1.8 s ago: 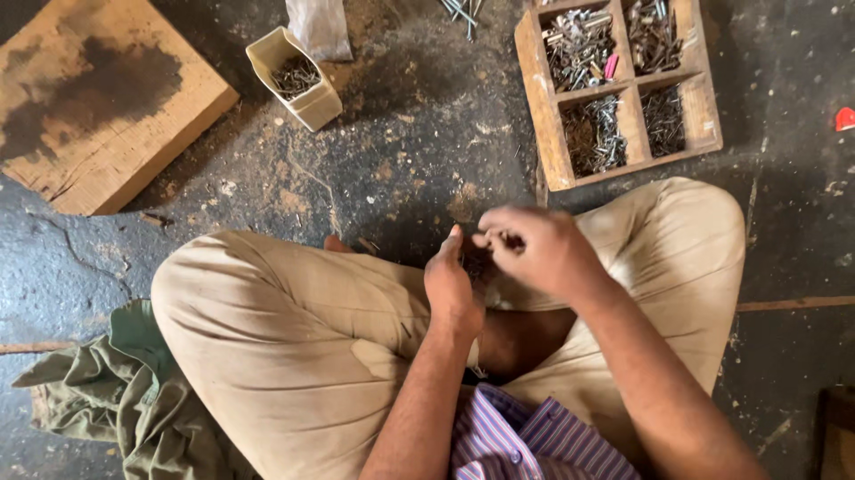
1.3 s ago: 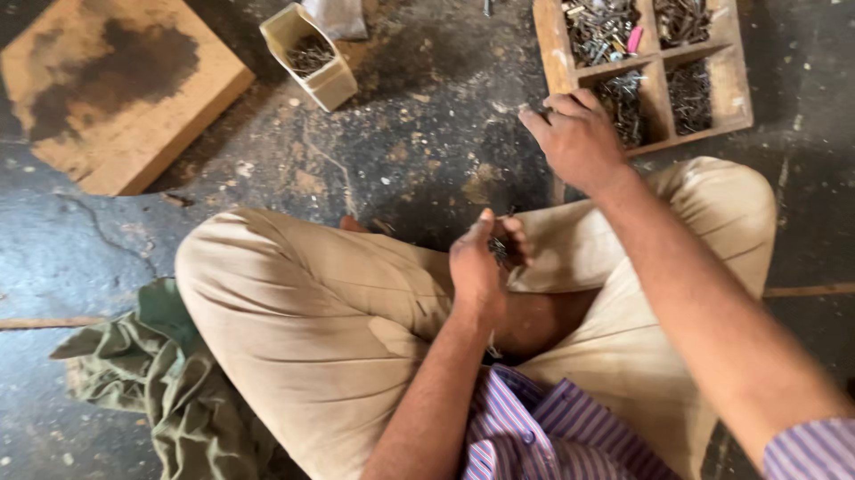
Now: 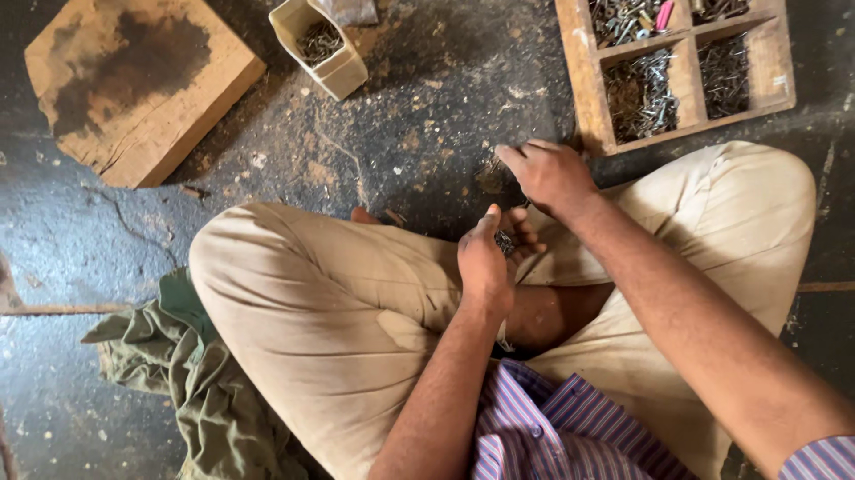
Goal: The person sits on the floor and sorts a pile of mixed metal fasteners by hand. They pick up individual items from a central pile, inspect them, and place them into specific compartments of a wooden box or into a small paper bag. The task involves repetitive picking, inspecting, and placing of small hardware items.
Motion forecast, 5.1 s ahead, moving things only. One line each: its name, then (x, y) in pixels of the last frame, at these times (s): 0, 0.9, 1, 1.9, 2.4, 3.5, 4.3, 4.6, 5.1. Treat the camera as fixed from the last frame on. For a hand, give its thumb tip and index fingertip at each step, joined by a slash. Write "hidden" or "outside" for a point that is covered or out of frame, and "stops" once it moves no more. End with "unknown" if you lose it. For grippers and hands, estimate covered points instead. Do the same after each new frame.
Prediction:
handful of small dark nails: (504, 243) (502, 241) (498, 241) (493, 253) (551, 292) (489, 256) (499, 312) (500, 276) (466, 239)
left hand: (492, 209)/(522, 217) (487, 207)/(519, 212) (483, 207)/(513, 212) (475, 220)/(500, 229) (528, 246)/(558, 271) (466, 222)/(498, 230) (448, 270)/(493, 281) (458, 243)/(497, 253) (435, 211)/(464, 212)
right hand: (518, 163)/(504, 148) (491, 176)/(485, 146) (483, 175)/(477, 145) (512, 221)/(497, 197) (425, 223)/(411, 200) (504, 165)/(498, 132) (342, 204)/(316, 195) (337, 218)/(341, 211) (488, 180)/(477, 158)

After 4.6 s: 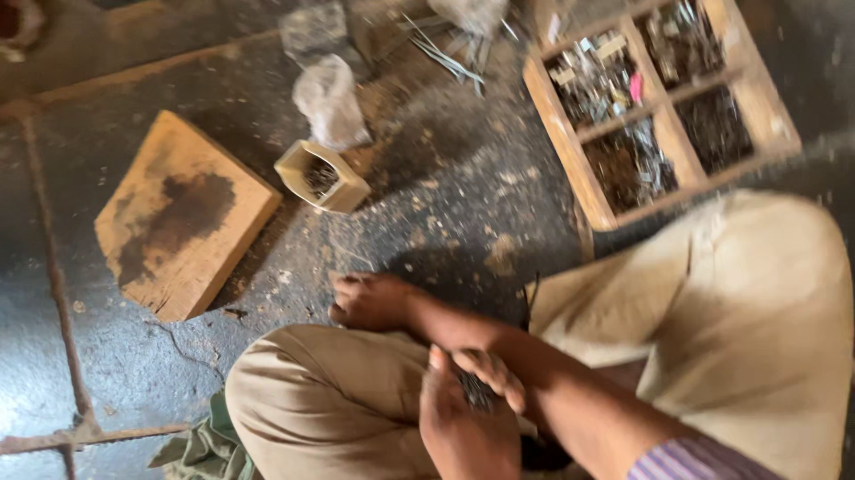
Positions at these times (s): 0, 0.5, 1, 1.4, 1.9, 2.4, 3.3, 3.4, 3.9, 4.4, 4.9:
handful of small dark nails: (474, 389) (458, 335) (516, 359) (528, 364) (523, 360) (537, 363) (561, 434) (567, 479) outside (599, 289) hidden
left hand: (431, 358)/(467, 367) (424, 311)/(451, 308) (502, 321)/(529, 336) (519, 326)/(545, 345) (513, 321)/(537, 339) (527, 324)/(552, 342) (543, 440)/(549, 384) (554, 430)/(583, 462) (480, 479)/outside (577, 246)/(603, 257) (669, 86)/(655, 115)
right hand: (348, 318)/(351, 310) (469, 275)/(456, 253) (487, 250)/(470, 237) (484, 267)/(473, 257) (467, 281)/(452, 267) (473, 271)/(459, 266) (582, 444)/(578, 408) (573, 432)/(582, 397) (455, 418)/(436, 384) (745, 268)/(760, 259) (774, 221)/(776, 222)

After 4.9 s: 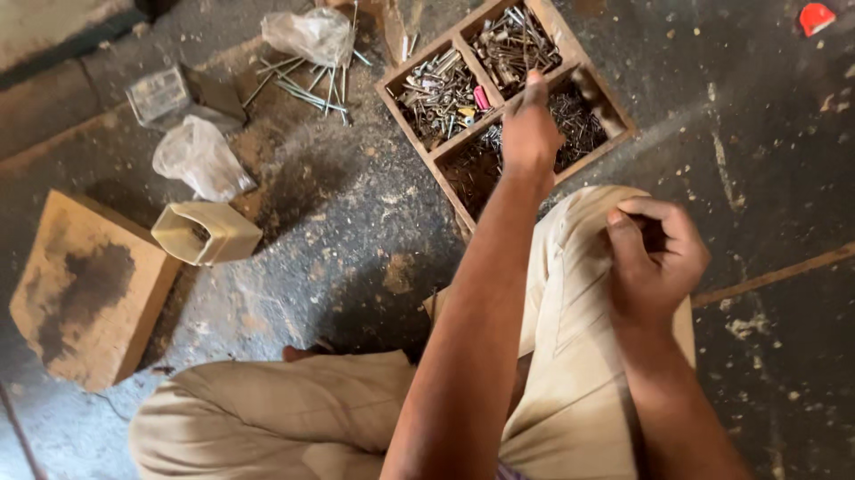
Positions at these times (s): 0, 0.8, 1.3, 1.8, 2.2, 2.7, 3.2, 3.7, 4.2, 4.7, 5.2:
left hand: (529, 74)/(539, 100) (432, 310)/(434, 281) (526, 190)/(492, 151) (510, 183)/(494, 143) (521, 182)/(492, 142) (511, 185)/(472, 157) (523, 182)/(474, 155) (518, 183)/(483, 169) (502, 176)/(469, 171) (508, 164)/(478, 168) (508, 155)/(481, 169)
right hand: (616, 206)/(621, 206) (549, 138)/(555, 113) (565, 113)/(569, 104) (565, 109)/(566, 102) (565, 109)/(567, 102) (568, 102)/(570, 99) (571, 102)/(571, 97) (582, 105)/(581, 98) (616, 102)/(614, 101) (581, 110)/(599, 105) (551, 116)/(594, 102)

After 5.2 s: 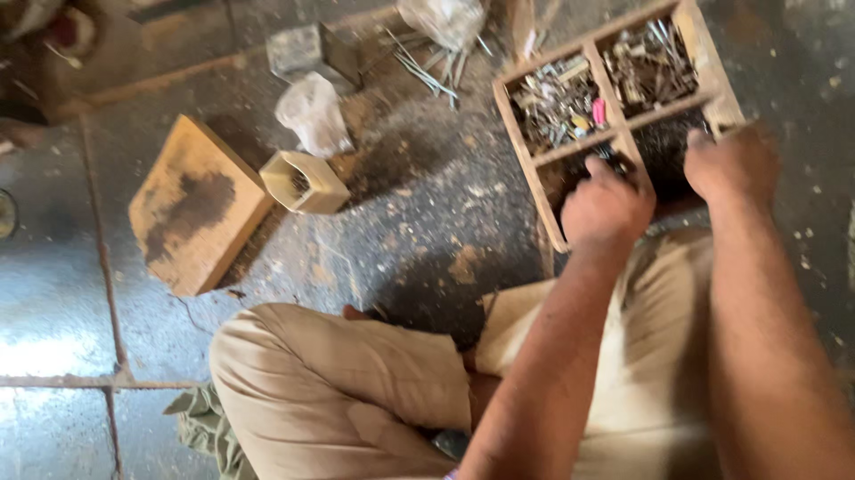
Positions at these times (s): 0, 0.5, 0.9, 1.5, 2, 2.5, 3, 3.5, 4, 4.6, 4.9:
bunch of mixed rusty nails and screws: hidden hidden hidden (614, 189) (605, 181) (492, 212) (441, 231) stops
left hand: (639, 168)/(600, 176) (637, 178)/(616, 176) (636, 163)/(616, 176) (611, 166)/(614, 159) (594, 144)/(611, 150) (485, 173)/(502, 186) (428, 199)/(432, 196) (540, 225)/(539, 180) (667, 140)/(576, 144) (688, 144)/(593, 140) (677, 149)/(593, 152)
right hand: (693, 131)/(750, 125) (698, 130)/(769, 125) (694, 132)/(774, 119) (694, 140)/(769, 123) (692, 138)/(769, 125) (693, 134)/(761, 121) (699, 131)/(771, 120) (695, 126)/(762, 114) (711, 132)/(777, 120) (709, 130)/(788, 117) (706, 127)/(764, 122)

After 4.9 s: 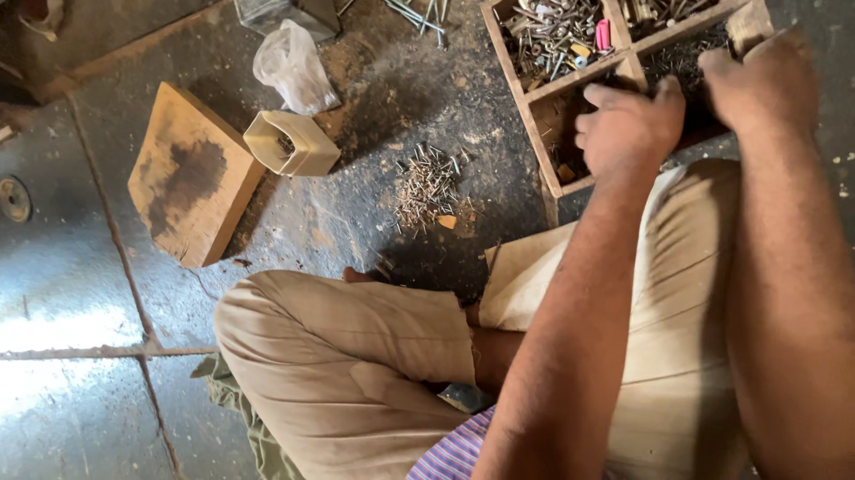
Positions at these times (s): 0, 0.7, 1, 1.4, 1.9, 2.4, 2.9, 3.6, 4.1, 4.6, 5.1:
thin metal rod: (493, 260) (493, 260) (493, 260) (493, 260) (493, 260) hidden hidden (565, 240) (567, 279) (565, 310) (574, 243)
left hand: (674, 85)/(585, 98) (672, 92)/(599, 98) (670, 97)/(621, 113) (653, 86)/(634, 123) (485, 183)/(477, 183) (491, 250)/(468, 238) (514, 256)/(508, 250) (427, 263)/(421, 263) (407, 254)/(411, 262) (504, 139)/(515, 114) (423, 247)/(395, 202)
right hand: (709, 59)/(773, 47) (716, 61)/(773, 53) (709, 64)/(787, 41) (709, 66)/(779, 50) (694, 84)/(793, 45) (714, 96)/(759, 67) (685, 138)/(700, 125) (574, 263)/(587, 265) (562, 277)/(572, 272) (581, 302)/(579, 302) (573, 254)/(580, 260)

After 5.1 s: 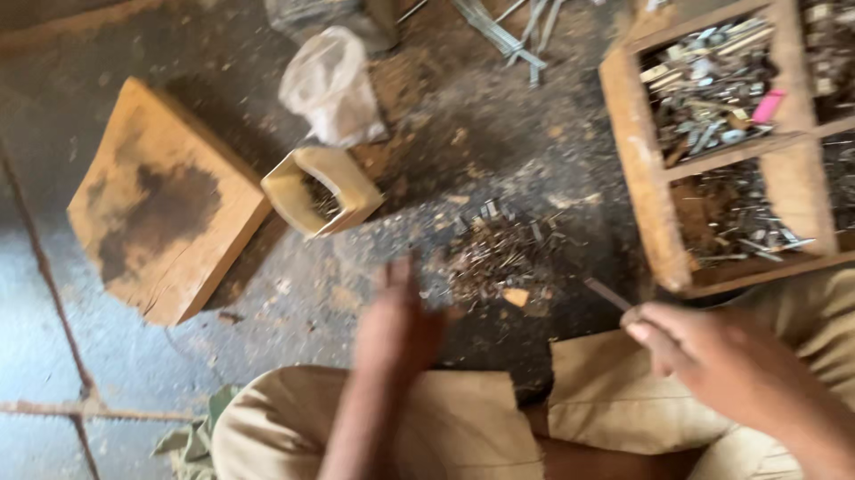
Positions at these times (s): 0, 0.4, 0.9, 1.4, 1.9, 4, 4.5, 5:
bunch of mixed rusty nails and screws: (502, 256) (513, 259) (494, 254) (513, 256) (509, 252) (495, 260) (500, 259) (496, 275)
thin metal rod: (612, 297) (659, 271) (681, 269) (725, 244) (732, 232) hidden hidden hidden
left hand: (448, 313)/(410, 247) (486, 288)/(496, 265) (472, 271)/(455, 215) (480, 270)/(493, 242) (496, 263)/(486, 247) (450, 312)/(441, 261) (450, 295)/(451, 279) (453, 341)/(405, 300)
right hand: (639, 339)/(640, 341) (665, 306)/(660, 306) (684, 302)/(666, 295) (724, 275)/(724, 271) (731, 265)/(728, 261) unknown

